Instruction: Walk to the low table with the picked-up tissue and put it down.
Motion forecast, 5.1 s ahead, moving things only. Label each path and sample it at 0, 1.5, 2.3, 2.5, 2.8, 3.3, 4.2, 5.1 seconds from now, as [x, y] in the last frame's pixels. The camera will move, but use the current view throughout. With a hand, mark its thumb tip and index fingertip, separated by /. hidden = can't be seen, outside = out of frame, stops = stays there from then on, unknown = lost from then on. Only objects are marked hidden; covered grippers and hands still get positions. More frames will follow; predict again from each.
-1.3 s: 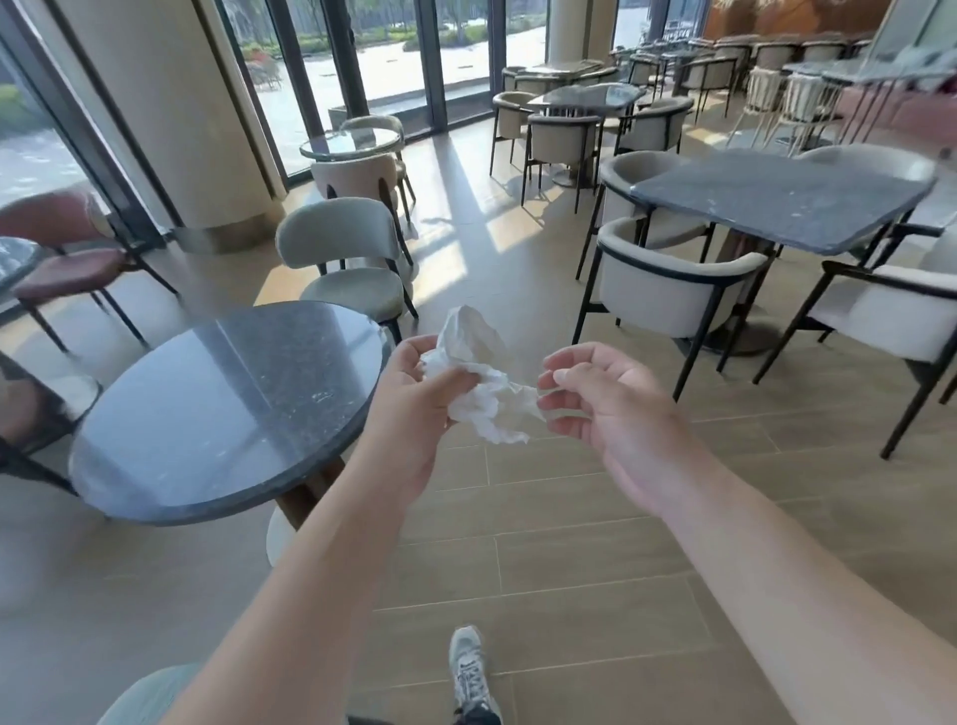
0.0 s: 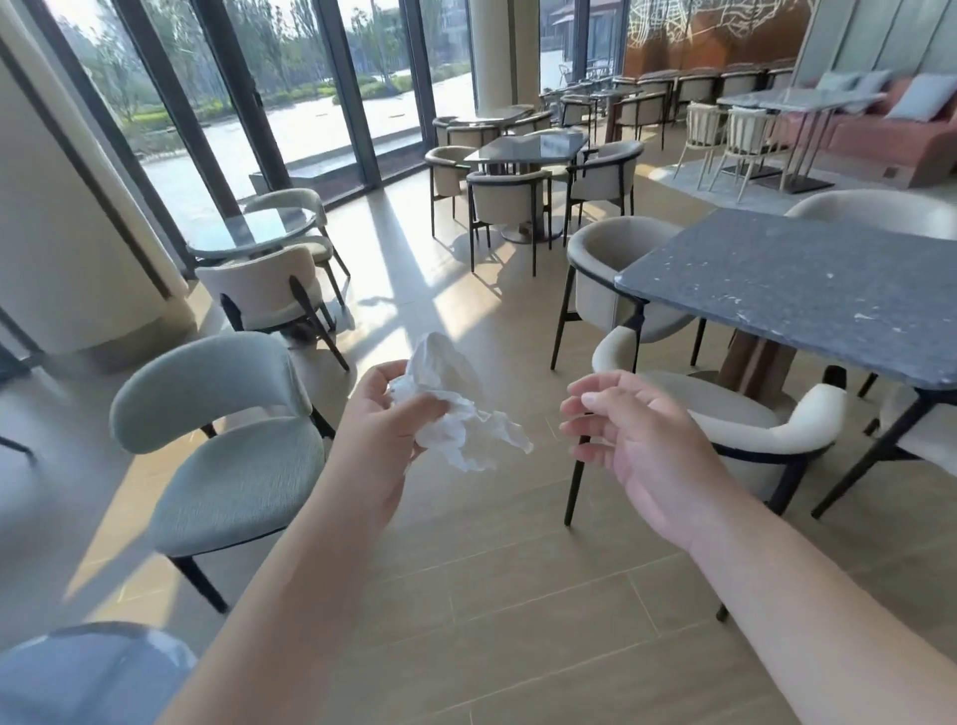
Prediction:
crumpled white tissue: [452, 404] [407, 190] [426, 149] [433, 154] [431, 142] [452, 131] [545, 109] [616, 94]
left hand: [447, 409]/[432, 370] [404, 188]/[401, 181] [424, 149]/[421, 145] [429, 152]/[427, 148] [429, 140]/[429, 137] [449, 128]/[452, 125] [542, 105]/[546, 104] [614, 91]/[618, 91]
right hand: [584, 401]/[573, 394] [447, 177]/[444, 178] [456, 144]/[453, 144] [458, 148]/[455, 147] [455, 139]/[450, 137] [465, 125]/[464, 126] [552, 106]/[552, 107] [620, 90]/[620, 91]

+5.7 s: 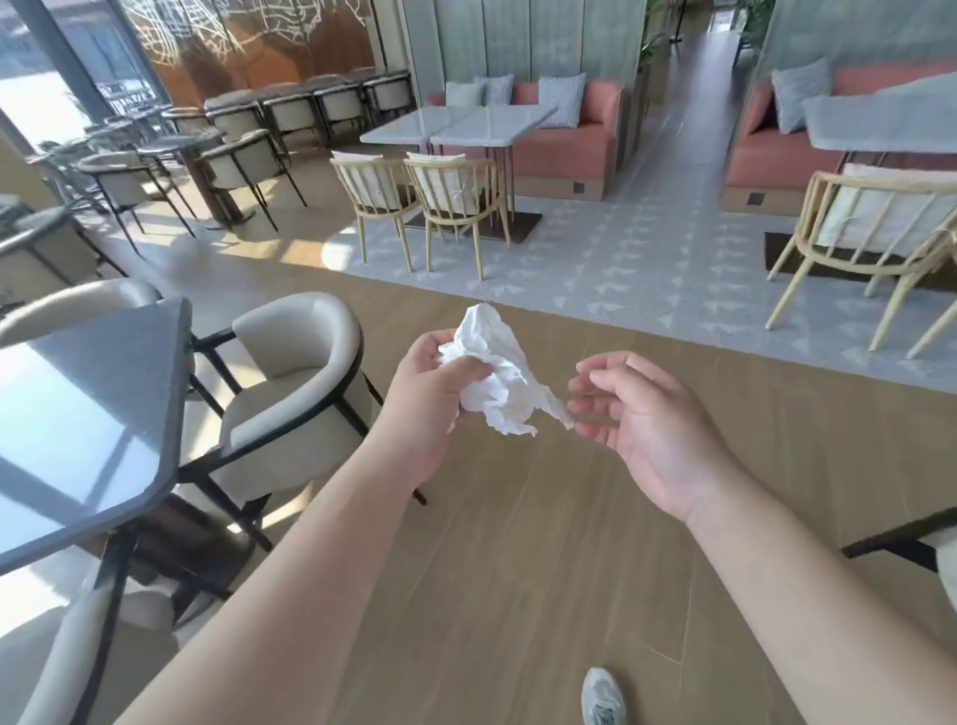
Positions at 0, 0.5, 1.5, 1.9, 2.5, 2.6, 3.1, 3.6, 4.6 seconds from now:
crumpled white tissue: [496, 371] [521, 245] [381, 184] [370, 163] [344, 139] [334, 144] [282, 128] [252, 127] [231, 112]
left hand: [491, 368]/[481, 342] [514, 240]/[503, 229] [376, 180]/[370, 178] [368, 161]/[361, 158] [343, 136]/[334, 136] [333, 140]/[325, 140] [281, 126]/[276, 125] [251, 125]/[245, 125] [229, 109]/[225, 110]
right hand: [593, 380]/[577, 374] [589, 232]/[582, 225] [414, 168]/[409, 169] [396, 150]/[391, 150] [367, 132]/[363, 129] [358, 134]/[353, 131] [292, 120]/[289, 118] [268, 122]/[264, 119] [248, 108]/[244, 106]

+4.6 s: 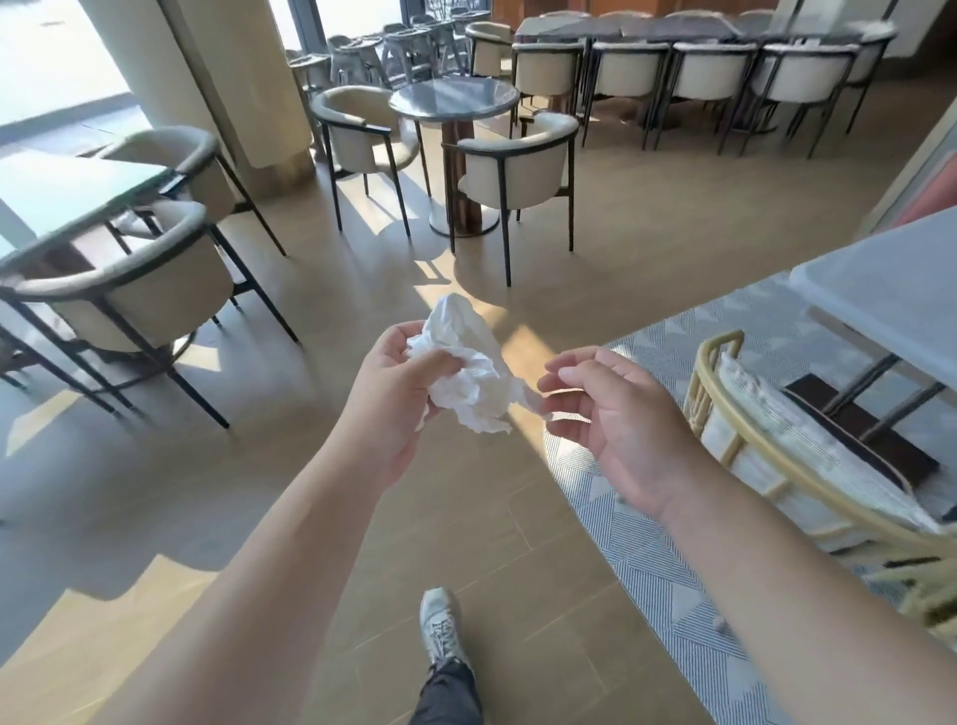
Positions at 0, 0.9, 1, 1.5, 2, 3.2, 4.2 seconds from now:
crumpled white tissue: [468, 365] [414, 146] [423, 143] [458, 79] [487, 59] [643, 16] outside
left hand: [462, 364]/[450, 329] [407, 139]/[411, 137] [417, 136]/[421, 136] [454, 73]/[457, 71] [483, 54]/[488, 53] [640, 12]/[647, 13] outside
right hand: [559, 375]/[548, 370] [449, 143]/[441, 139] [454, 128]/[445, 125] [483, 69]/[479, 70] [503, 50]/[502, 53] [658, 18]/[654, 12] outside

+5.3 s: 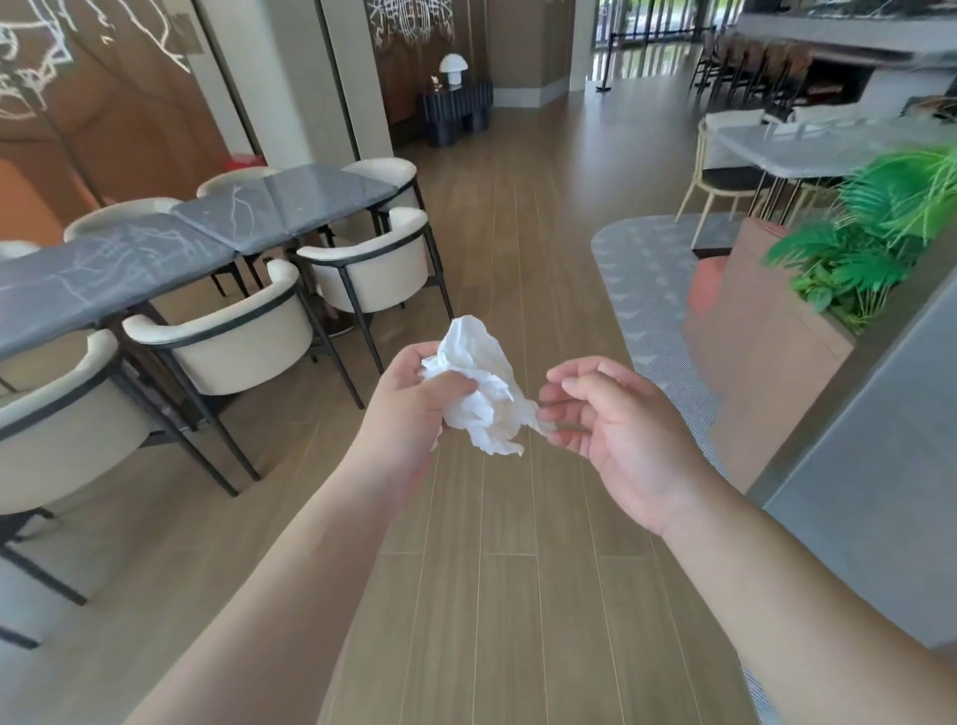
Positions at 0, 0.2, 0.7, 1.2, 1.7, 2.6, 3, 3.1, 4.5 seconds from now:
crumpled white tissue: [480, 386] [458, 323] [420, 204] [451, 175] [487, 130] [495, 102] [499, 100] [501, 93] [488, 69]
left hand: [470, 388]/[465, 358] [448, 322]/[447, 304] [413, 199]/[416, 193] [446, 169]/[445, 169] [483, 125]/[481, 125] [493, 97]/[494, 100] [497, 96]/[495, 97] [500, 89]/[498, 91] [487, 67]/[486, 68]
right hand: [567, 389]/[546, 383] [513, 324]/[500, 321] [454, 206]/[443, 199] [479, 171]/[473, 166] [517, 133]/[512, 126] [519, 95]/[514, 90] [522, 93]/[518, 89] [524, 88]/[521, 84] [501, 63]/[499, 61]

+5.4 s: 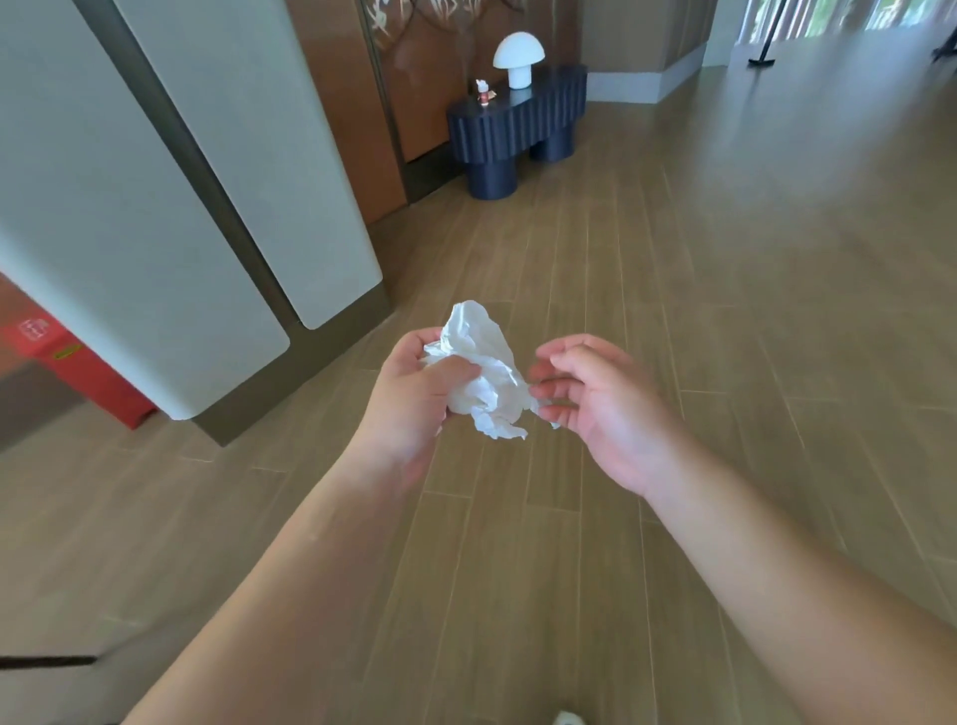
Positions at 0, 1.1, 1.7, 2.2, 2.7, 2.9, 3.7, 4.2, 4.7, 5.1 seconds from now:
crumpled white tissue: [483, 371] [424, 175] [446, 138] [466, 99] [447, 87] [439, 79] [446, 73] [469, 52] stops
left hand: [476, 371]/[467, 342] [416, 170]/[420, 165] [441, 134]/[442, 131] [462, 97]/[463, 91] [443, 82]/[446, 83] [435, 76]/[437, 73] [442, 71]/[443, 68] [467, 48]/[467, 48] stops
right hand: [554, 364]/[536, 359] [470, 167]/[459, 159] [481, 129]/[473, 121] [495, 88]/[488, 81] [472, 76]/[466, 71] [461, 64]/[454, 59] [465, 56]/[461, 52] [485, 37]/[482, 37] [490, 39]/[487, 38] [484, 34]/[481, 32]

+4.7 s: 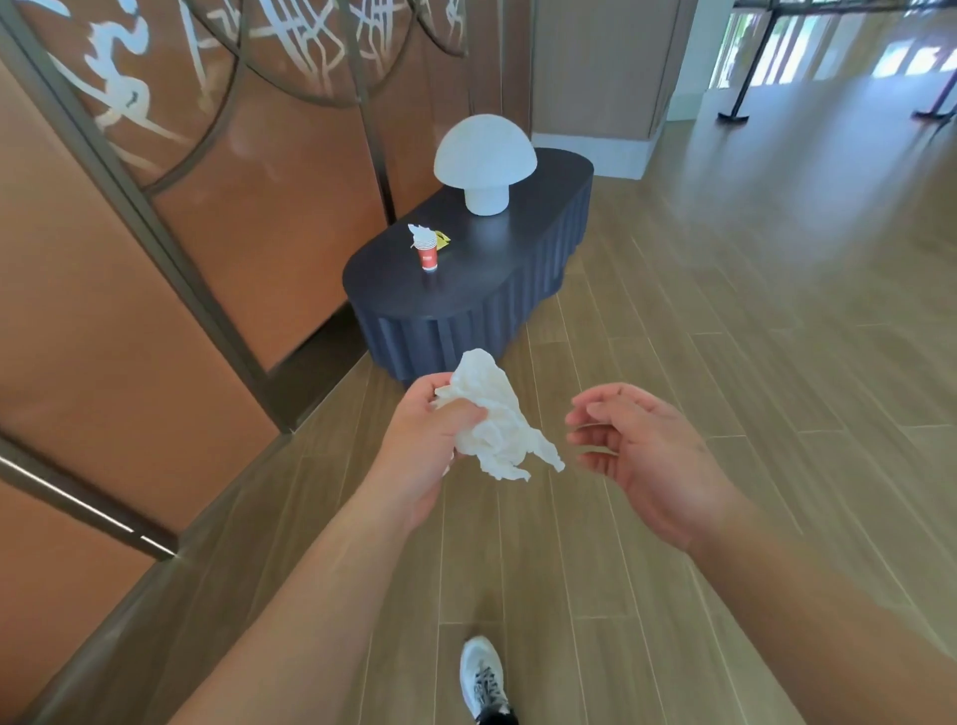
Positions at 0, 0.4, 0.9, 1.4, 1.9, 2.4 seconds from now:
crumpled white tissue: [492, 416] [431, 285] [436, 224] [452, 175] [445, 176] [434, 182]
left hand: [480, 416]/[476, 386] [422, 278]/[418, 267] [425, 221]/[422, 212] [448, 169]/[441, 167] [439, 172]/[434, 172] [425, 167]/[422, 175]
right hand: [591, 411]/[574, 407] [489, 264]/[477, 259] [484, 192]/[476, 191] [496, 143]/[489, 138] [476, 140]/[469, 138] [449, 129]/[444, 127]

